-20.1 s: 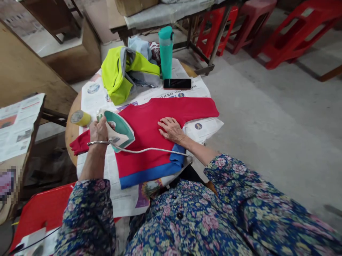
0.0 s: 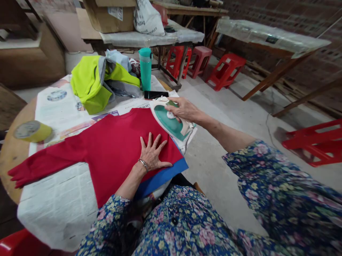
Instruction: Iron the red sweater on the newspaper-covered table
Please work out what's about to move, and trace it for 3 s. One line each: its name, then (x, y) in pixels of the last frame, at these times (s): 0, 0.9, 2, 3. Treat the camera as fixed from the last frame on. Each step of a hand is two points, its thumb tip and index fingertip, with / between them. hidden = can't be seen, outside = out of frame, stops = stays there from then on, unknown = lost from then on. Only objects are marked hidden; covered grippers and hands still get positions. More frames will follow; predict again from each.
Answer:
white and teal steam iron: (172, 121) (182, 119) (175, 134) (152, 118)
left hand: (171, 165)/(166, 141) (170, 162)/(166, 140) (173, 160)/(160, 138) (169, 149)/(156, 135)
right hand: (163, 107)/(160, 104) (180, 107)/(180, 109) (169, 122)/(167, 121) (147, 118)/(143, 111)

